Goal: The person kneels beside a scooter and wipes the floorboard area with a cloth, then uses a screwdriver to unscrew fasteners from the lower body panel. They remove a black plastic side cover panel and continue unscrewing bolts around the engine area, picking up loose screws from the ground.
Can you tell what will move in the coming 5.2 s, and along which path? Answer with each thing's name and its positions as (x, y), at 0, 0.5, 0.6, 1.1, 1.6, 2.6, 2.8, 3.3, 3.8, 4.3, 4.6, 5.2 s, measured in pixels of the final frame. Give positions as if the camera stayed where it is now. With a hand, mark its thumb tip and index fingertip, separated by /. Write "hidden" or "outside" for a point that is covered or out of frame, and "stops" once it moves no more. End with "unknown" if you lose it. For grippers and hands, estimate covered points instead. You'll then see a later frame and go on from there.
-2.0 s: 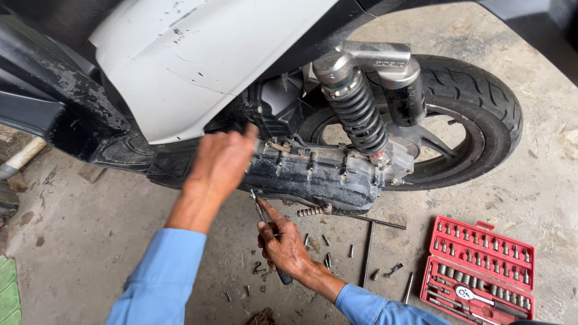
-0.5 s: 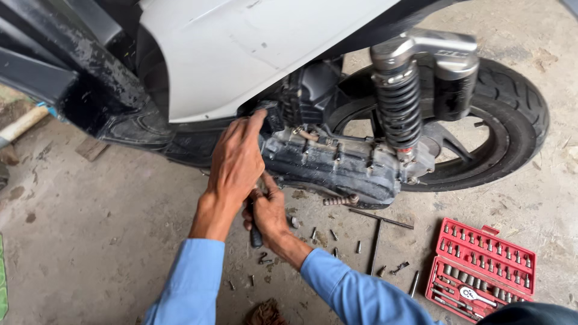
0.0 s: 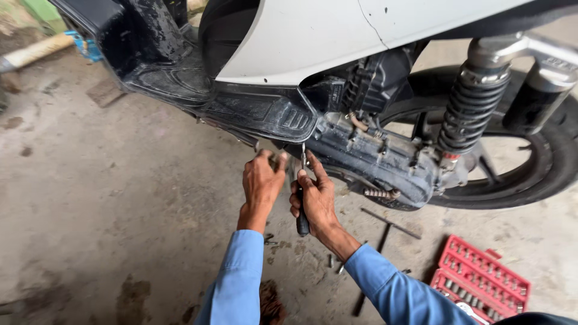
black-handled socket screwdriver: (303, 194) (342, 193) (341, 196) (333, 202) (324, 192) (312, 176) (312, 177) (309, 177) (307, 175) (308, 166) (306, 164) (303, 163)
left hand: (283, 156)/(271, 156) (294, 135)/(274, 125) (297, 140)/(267, 127) (282, 138)/(271, 139) (281, 138)/(270, 132) (281, 139)/(265, 132) (282, 140)/(264, 131) (282, 139)/(266, 131) (278, 139)/(264, 134) (280, 137)/(264, 132) (276, 143)/(263, 143) (297, 171)/(296, 188)
right hand: (302, 173)/(308, 152) (340, 174)/(348, 151) (338, 178)/(345, 154) (330, 183)/(336, 161) (321, 174)/(328, 151) (312, 159)/(322, 140) (313, 160)/(323, 140) (308, 159)/(321, 138) (307, 157)/(323, 142) (310, 145)/(326, 130) (309, 143)/(318, 146) (318, 139)/(307, 143)

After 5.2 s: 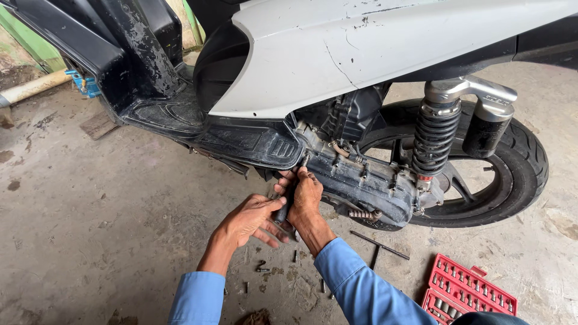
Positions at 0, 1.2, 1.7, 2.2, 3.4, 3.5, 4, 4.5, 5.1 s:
left hand: (284, 198)/(284, 214) (285, 200)/(288, 210) (291, 207)/(276, 210) (281, 193)/(280, 210) (279, 197)/(285, 211) (282, 199)/(286, 212) (295, 211)/(277, 208) (284, 195)/(288, 208) (300, 212)/(278, 203)
right hand: (304, 167)/(294, 171) (300, 180)/(291, 179) (285, 187)/(288, 200) (294, 187)/(286, 192) (293, 188)/(281, 191) (293, 188)/(279, 191) (288, 187)/(290, 196) (295, 188)/(285, 191) (288, 186)/(287, 195)

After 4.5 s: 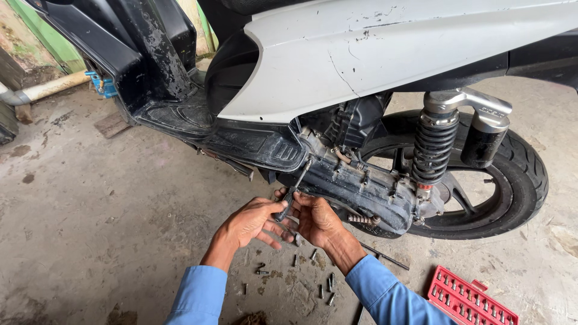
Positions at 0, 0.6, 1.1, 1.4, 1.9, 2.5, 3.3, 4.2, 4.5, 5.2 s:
left hand: (286, 199)/(289, 212) (300, 217)/(280, 207) (284, 200)/(289, 212) (294, 207)/(288, 209) (287, 198)/(289, 213) (296, 209)/(282, 207) (290, 205)/(290, 210) (292, 207)/(288, 209) (295, 207)/(280, 206) (298, 209)/(286, 206)

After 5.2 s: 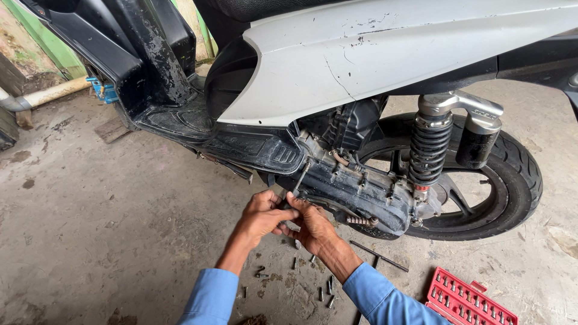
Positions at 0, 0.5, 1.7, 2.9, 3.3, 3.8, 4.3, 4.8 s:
left hand: (296, 212)/(285, 209) (283, 200)/(287, 214) (289, 204)/(290, 211) (298, 207)/(288, 208) (290, 206)/(291, 212) (282, 196)/(284, 207) (291, 207)/(287, 212) (285, 200)/(291, 213)

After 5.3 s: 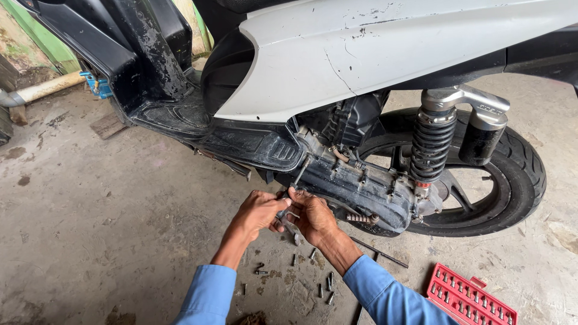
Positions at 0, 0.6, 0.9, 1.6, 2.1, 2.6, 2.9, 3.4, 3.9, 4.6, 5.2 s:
black-handled socket screwdriver: (293, 189) (293, 189) (300, 187) (333, 153) (333, 144) (348, 148) (359, 152) (359, 147) (354, 139) (302, 256) (293, 259)
left hand: (288, 200)/(287, 212) (287, 200)/(284, 214) (294, 205)/(294, 211) (268, 170)/(261, 170) (263, 161)/(267, 162) (274, 162)/(269, 157) (280, 161)/(276, 153) (283, 160)/(279, 156) (288, 157)/(279, 156) (280, 179)/(271, 165) (294, 201)/(296, 194)
right hand: (293, 188)/(290, 193) (292, 188)/(307, 176) (298, 188)/(319, 167) (314, 135)/(317, 127) (311, 126)/(312, 121) (329, 136)/(334, 130) (342, 142)/(347, 141) (334, 131)/(347, 130) (337, 129)/(342, 112) (290, 257)/(294, 253) (257, 305)/(259, 300)

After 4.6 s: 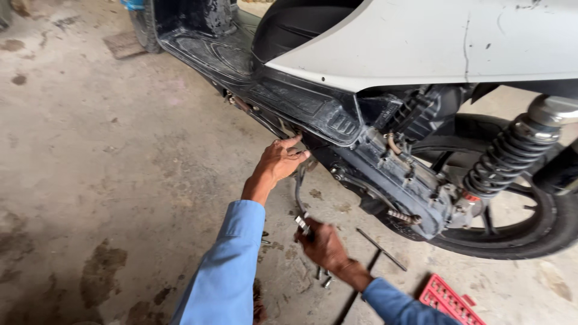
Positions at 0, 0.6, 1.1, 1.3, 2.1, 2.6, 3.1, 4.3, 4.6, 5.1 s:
black-handled socket screwdriver: (310, 235) (299, 235) (291, 236) (323, 209) (325, 197) (318, 199) (316, 198) (316, 177) (316, 176) (310, 166)
left hand: (308, 153)/(300, 135) (317, 179)/(319, 172) (306, 162)/(308, 138) (311, 157)/(314, 150) (313, 144)/(311, 153) (316, 146)/(315, 155) (318, 149)/(316, 160) (326, 152)/(327, 147) (322, 151)/(325, 146) (311, 142)/(308, 160)
right hand: (298, 233)/(302, 230) (249, 270)/(251, 266) (277, 229)/(277, 223) (309, 191)/(310, 193) (321, 175)/(323, 181) (312, 177)/(313, 187) (315, 175)/(309, 181) (328, 154)/(324, 156) (329, 150)/(324, 153) (325, 143)/(317, 145)

